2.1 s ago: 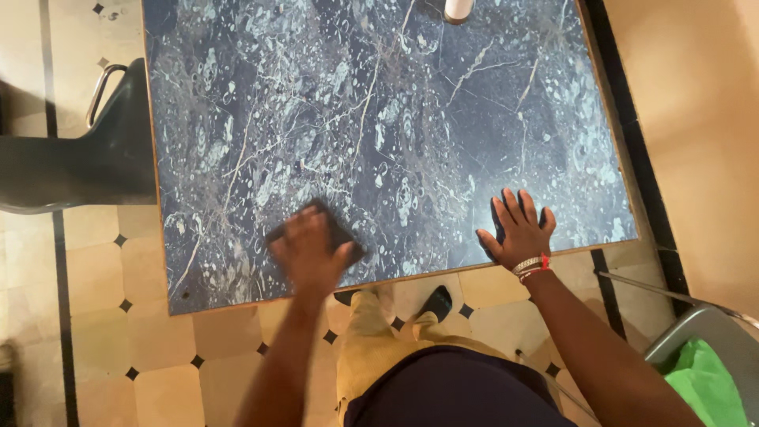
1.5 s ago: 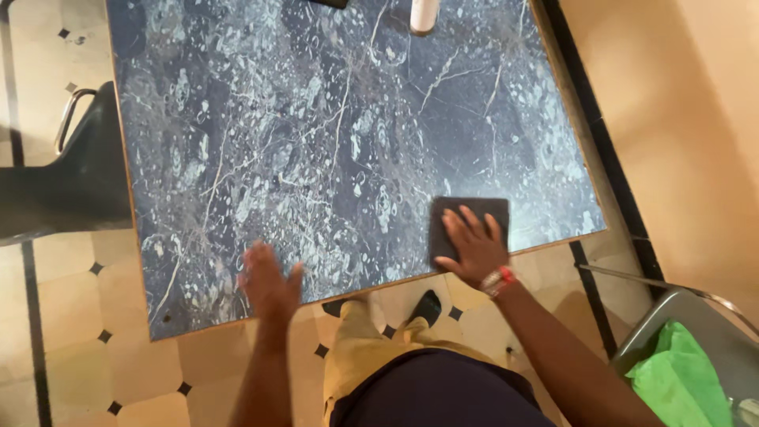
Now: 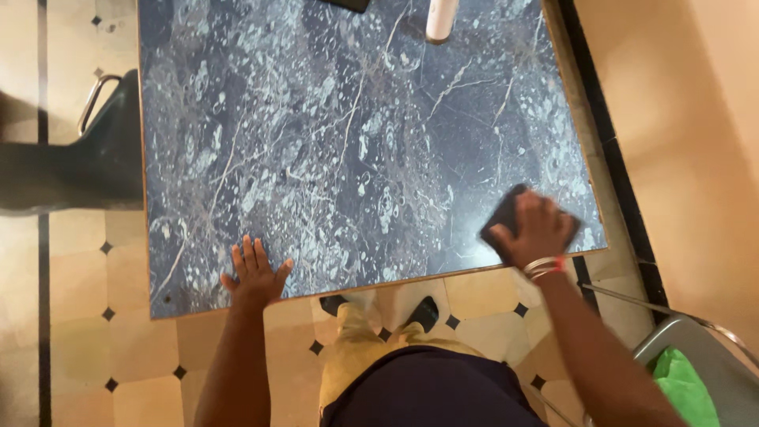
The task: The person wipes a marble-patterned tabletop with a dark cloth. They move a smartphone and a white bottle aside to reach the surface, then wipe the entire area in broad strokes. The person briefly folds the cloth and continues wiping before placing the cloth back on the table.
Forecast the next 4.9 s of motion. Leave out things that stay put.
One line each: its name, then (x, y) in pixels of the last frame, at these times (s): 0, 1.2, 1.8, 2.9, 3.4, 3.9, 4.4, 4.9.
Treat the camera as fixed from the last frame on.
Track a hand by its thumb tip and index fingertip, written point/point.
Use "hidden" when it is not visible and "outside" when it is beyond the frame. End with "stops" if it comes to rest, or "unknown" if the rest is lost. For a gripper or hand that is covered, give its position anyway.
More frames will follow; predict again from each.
dark cloth: (529, 228) (527, 124) (341, 78) (548, 154) (465, 233) (568, 206) (374, 191) (421, 224)
left hand: (291, 263)/(254, 242) (333, 156)/(303, 135) (328, 151)/(300, 133) (341, 194)/(310, 172) (388, 253)/(356, 227) (392, 272)/(361, 238) (268, 285)/(248, 253) (208, 253)/(186, 229)
right hand: (494, 229)/(520, 196) (484, 120)/(522, 90) (311, 105)/(323, 62) (507, 157)/(542, 124) (436, 261)/(445, 210) (526, 208)/(559, 171) (338, 212)/(357, 165) (384, 222)/(420, 188)

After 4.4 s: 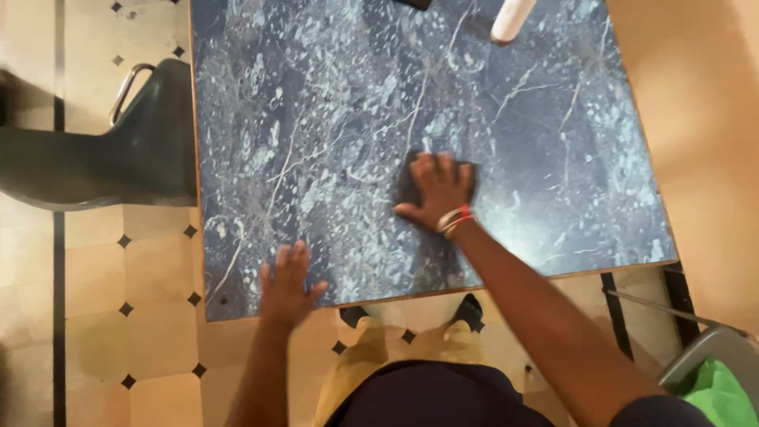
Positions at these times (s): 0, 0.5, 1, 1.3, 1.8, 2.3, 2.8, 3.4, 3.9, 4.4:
dark cloth: (438, 191) (487, 227) (369, 232) (406, 244) (453, 231) (435, 246) (598, 229) (603, 228) (496, 241) (664, 227)
left hand: (325, 284)/(307, 251) (265, 249)/(243, 223) (264, 247)/(241, 222) (269, 251)/(246, 225) (274, 255)/(252, 230) (307, 264)/(281, 236) (368, 269)/(331, 237) (406, 267)/(352, 234) (404, 263)/(352, 230) (404, 260)/(352, 226)
right hand: (401, 211)/(420, 164) (447, 223)/(485, 189) (340, 257)/(357, 208) (371, 263)/(392, 220) (418, 237)/(448, 198) (397, 262)/(424, 219) (552, 223)/(591, 192) (556, 238)/(582, 195) (465, 269)/(472, 218) (618, 222)/(662, 194)

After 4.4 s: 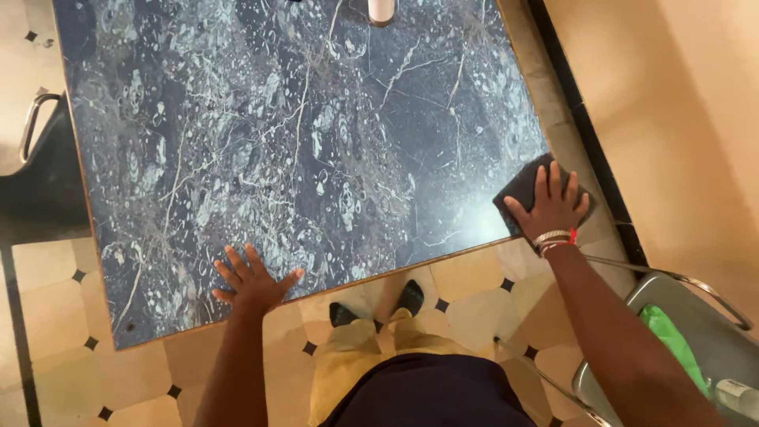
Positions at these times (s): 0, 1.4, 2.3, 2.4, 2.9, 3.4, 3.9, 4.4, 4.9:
dark cloth: (543, 202) (335, 269) (357, 248) (321, 253) (279, 261) (257, 274) (349, 243) (369, 256) (321, 254)
left hand: (301, 273)/(245, 247) (272, 297)/(244, 260) (180, 335)/(156, 296) (179, 337)/(155, 297) (179, 337)/(159, 296) (176, 338)/(158, 297) (185, 323)/(158, 285) (190, 300)/(159, 259) (192, 299)/(158, 257)
right hand: (501, 203)/(538, 169) (315, 305)/(312, 256) (324, 248)/(350, 212) (289, 258)/(315, 221) (254, 281)/(267, 237) (240, 297)/(246, 252) (316, 243)/(346, 208) (339, 261)/(365, 222) (288, 263)/(309, 222)

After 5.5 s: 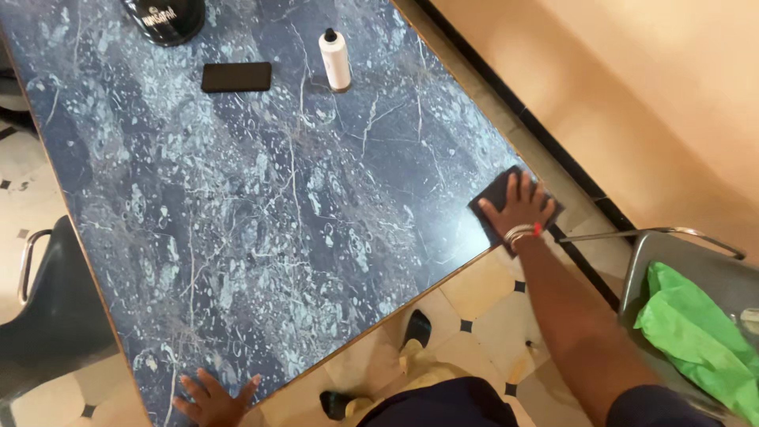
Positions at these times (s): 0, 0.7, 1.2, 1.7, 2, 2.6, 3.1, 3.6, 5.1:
dark cloth: (515, 210) (417, 252) (293, 276) (356, 289) (398, 259) (217, 389) (304, 337) (181, 408) (173, 426)
left hand: (263, 373)/(204, 357) (395, 279)/(365, 241) (324, 288)/(287, 262) (389, 302)/(369, 270) (422, 276)/(404, 239) (245, 371)/(199, 371) (320, 326)/(312, 327) (156, 392)/(170, 387) outside/(177, 389)
right hand: (477, 205)/(511, 175) (429, 221)/(437, 197) (454, 225)/(460, 200) (452, 223)/(458, 199) (452, 223)/(458, 197) (444, 227)/(460, 200) (381, 290)/(394, 252) (357, 310)/(369, 266) (332, 312)/(358, 261)

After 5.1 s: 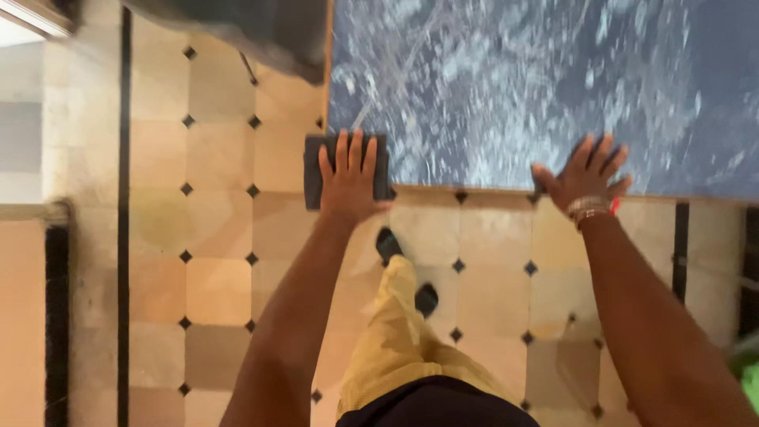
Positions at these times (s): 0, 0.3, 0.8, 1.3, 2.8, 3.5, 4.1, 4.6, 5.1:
dark cloth: (346, 171) (324, 166) (350, 202) (367, 184) (457, 189) (447, 211) (431, 206) (444, 177) (416, 161)
left hand: (390, 209)/(371, 139) (354, 197)/(348, 140) (352, 195)/(331, 179) (348, 175)/(348, 170) (460, 191)/(457, 186) (388, 233)/(393, 218) (347, 186)/(386, 164) (351, 192)/(357, 187) (411, 161)/(419, 155)
right hand: (534, 169)/(590, 138) (522, 157)/(579, 123) (536, 161)/(594, 126) (545, 158)/(606, 124) (492, 206)/(512, 160) (506, 201)/(499, 190) (536, 191)/(521, 162) (555, 194)/(561, 185) (430, 199)/(431, 178)

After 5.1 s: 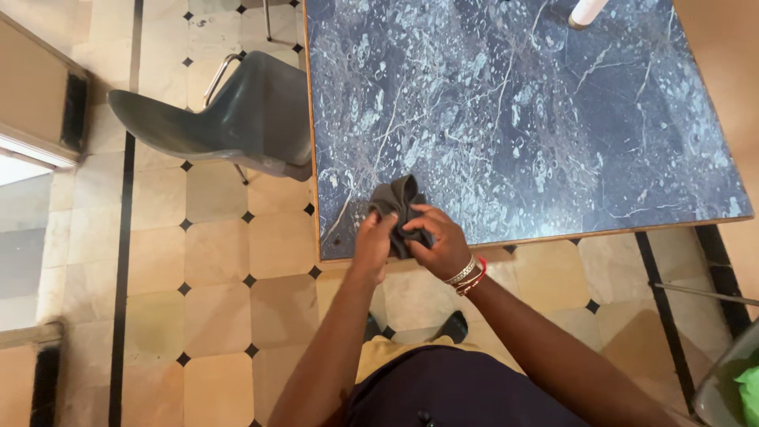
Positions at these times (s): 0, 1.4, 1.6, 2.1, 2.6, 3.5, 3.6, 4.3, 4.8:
dark cloth: (398, 213) (397, 246) (398, 248) (389, 294) (387, 265) (512, 257) (502, 260) (501, 256) (472, 251)
left hand: (395, 214)/(401, 209) (373, 248)/(366, 247) (385, 251)/(365, 252) (360, 293)/(368, 292) (352, 263)/(355, 254) (477, 258)/(473, 247) (468, 260)/(466, 249) (469, 252)/(468, 243) (439, 247)/(434, 235)
right hand: (413, 242)/(412, 225) (448, 261)/(444, 260) (432, 267)/(434, 267) (419, 285)/(415, 296) (421, 255)/(415, 250) (549, 249)/(540, 242) (540, 249)/(531, 242) (530, 245)/(521, 237) (502, 241)/(494, 235)

